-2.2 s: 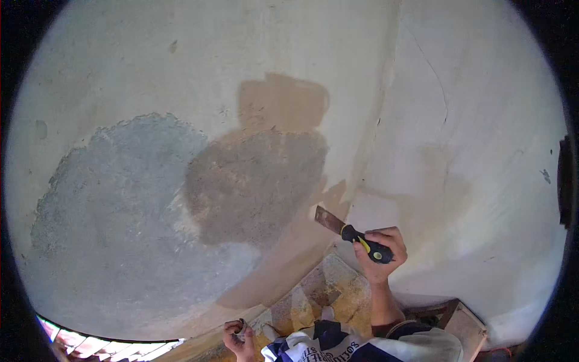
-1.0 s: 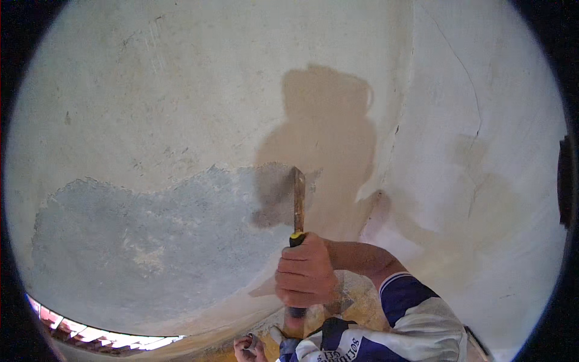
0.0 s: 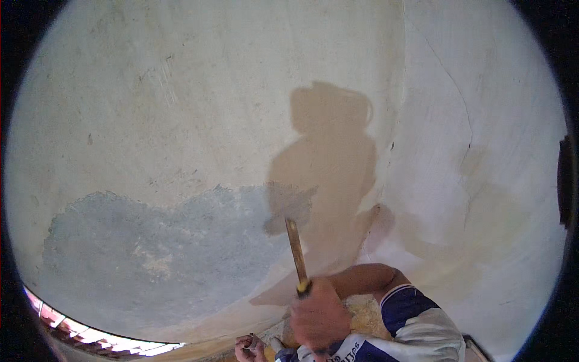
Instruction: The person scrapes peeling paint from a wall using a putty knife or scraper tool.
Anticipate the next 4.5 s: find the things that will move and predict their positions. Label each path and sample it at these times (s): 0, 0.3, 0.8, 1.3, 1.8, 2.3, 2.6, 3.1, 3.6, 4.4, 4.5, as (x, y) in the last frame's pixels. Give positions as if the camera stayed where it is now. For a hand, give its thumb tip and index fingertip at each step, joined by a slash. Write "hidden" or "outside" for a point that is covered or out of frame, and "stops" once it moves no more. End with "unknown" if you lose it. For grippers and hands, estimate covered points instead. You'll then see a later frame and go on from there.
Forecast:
putty knife with black and yellow handle: (303, 285) (297, 260) (297, 279) (303, 260) (301, 250) (302, 244) (303, 249) (311, 234) (322, 262) (370, 319) (377, 321)
folded piece of sandpaper: (252, 344) (253, 343) (260, 342) (264, 344) (269, 343) (268, 346) (269, 345) (277, 349) (278, 359) (285, 329) (288, 326)
left hand: (260, 340)/(252, 339) (260, 340)/(254, 340) (266, 340)/(259, 340) (271, 341)/(263, 340) (277, 341)/(270, 340) (276, 342)/(268, 343) (275, 344)/(267, 344) (287, 345)/(277, 347) (286, 355)/(279, 355) (292, 331)/(287, 322) (290, 329)/(286, 320)
right hand: (303, 326)/(300, 309) (316, 314)/(316, 298) (305, 327)/(293, 310) (289, 315)/(291, 293) (306, 317)/(308, 298) (315, 320)/(313, 293) (320, 317)/(314, 294) (321, 302)/(317, 281) (323, 314)/(322, 295) (383, 322)/(379, 321) (390, 328)/(386, 325)

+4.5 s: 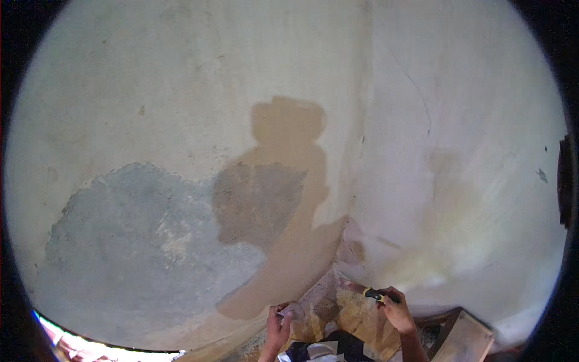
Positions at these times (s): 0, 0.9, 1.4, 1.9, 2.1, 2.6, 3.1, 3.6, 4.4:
putty knife with black and yellow handle: (371, 293) (333, 241) (317, 219) (315, 259) (321, 249) (336, 247) (296, 201) (296, 229) (308, 248)
folded piece of sandpaper: (289, 312) (275, 310) (271, 312) (262, 320) (256, 322) (261, 326) (275, 321) (282, 326) (280, 325)
left hand: (292, 314)/(286, 306) (273, 311)/(264, 310) (269, 314)/(261, 312) (259, 323)/(251, 320) (254, 324)/(246, 323) (262, 325)/(253, 324) (272, 324)/(263, 323) (284, 325)/(274, 327) (279, 329)/(266, 328)
right hand: (385, 297)/(380, 296) (338, 253)/(337, 249) (323, 226)/(328, 232) (319, 274)/(325, 263) (327, 268)/(339, 254) (337, 269)/(353, 252) (297, 274)/(294, 256) (316, 288)/(316, 276) (304, 287)/(304, 270)

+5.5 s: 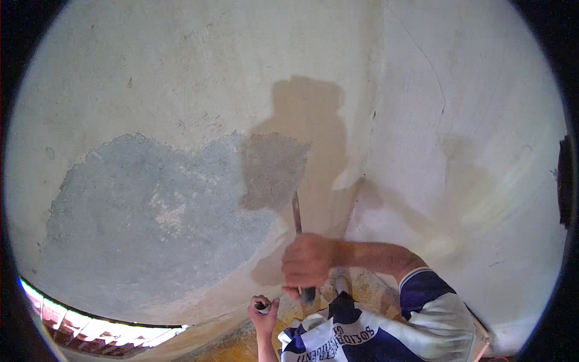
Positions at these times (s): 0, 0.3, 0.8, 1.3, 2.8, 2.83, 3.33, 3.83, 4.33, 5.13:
putty knife with black and yellow handle: (299, 233) (297, 225) (305, 213) (307, 213) (299, 199) (299, 208) (301, 197) (309, 187) (309, 186) (311, 180)
folded piece of sandpaper: (262, 307) (259, 312) (265, 306) (269, 305) stops
left hand: (276, 300)/(266, 305) (272, 306)/(262, 312) (277, 299)/(267, 305) (281, 295)/(271, 301) stops
right hand: (295, 282)/(297, 271) (295, 268)/(302, 258) (301, 262)/(310, 250) (307, 266)/(316, 254) (312, 268)/(303, 256) (309, 269)/(302, 257) (308, 259)/(306, 244) (313, 249)/(310, 233) (308, 244)/(302, 230) (303, 240)/(298, 226)

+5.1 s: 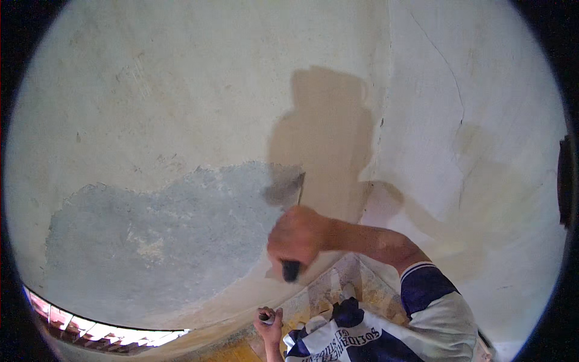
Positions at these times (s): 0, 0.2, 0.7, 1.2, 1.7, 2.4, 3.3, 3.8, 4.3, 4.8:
putty knife with black and yellow handle: (299, 206) (299, 205) (297, 212) (301, 246) (295, 254) (289, 235) (302, 236) (298, 236) (299, 228) (304, 230)
folded piece of sandpaper: (267, 318) (266, 317) (266, 318) (266, 320) (267, 320) (272, 321) (279, 321) stops
left hand: (280, 310)/(270, 316) (280, 310)/(270, 316) (279, 311)/(270, 317) (279, 313)/(269, 319) (281, 314)/(271, 320) (285, 313)/(275, 320) (289, 313)/(281, 322) stops
right hand: (287, 272)/(281, 258) (308, 287)/(293, 274) (296, 280)/(294, 268) (301, 295)/(301, 289) (302, 306)/(296, 300) (282, 281)/(292, 273) (297, 275)/(305, 265) (305, 289)/(306, 280) (318, 281)/(313, 273) (321, 285)/(324, 277)

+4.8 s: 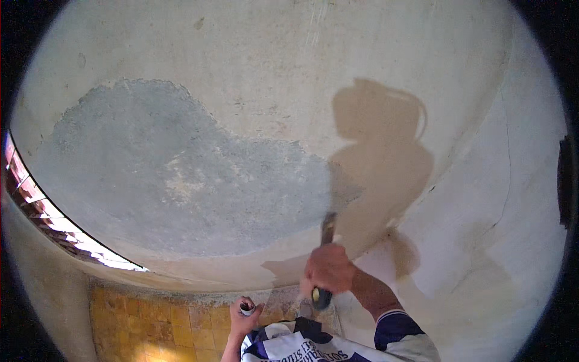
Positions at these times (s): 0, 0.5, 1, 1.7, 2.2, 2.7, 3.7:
putty knife with black and yellow handle: (327, 244) (331, 240) (328, 257) (315, 254) (316, 254) (311, 250) (309, 273)
right hand: (313, 300)/(319, 294) (313, 283)/(314, 274) (300, 296)/(307, 292) (300, 294)/(301, 287) (302, 287)/(304, 282) (287, 292)/(294, 287) (290, 305)/(306, 304)

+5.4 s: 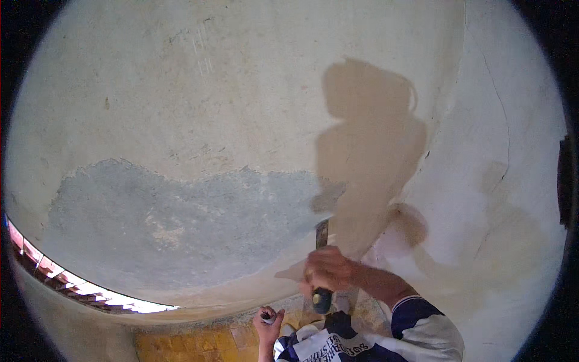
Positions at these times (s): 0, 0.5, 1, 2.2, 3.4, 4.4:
putty knife with black and yellow handle: (321, 247) (323, 270) (323, 268) (326, 254) (323, 242) (325, 249)
right hand: (302, 296)/(310, 289) (310, 296)/(319, 290) (306, 300)/(317, 292) (304, 309)/(313, 298) (300, 302)/(310, 291) (303, 297)/(315, 290)

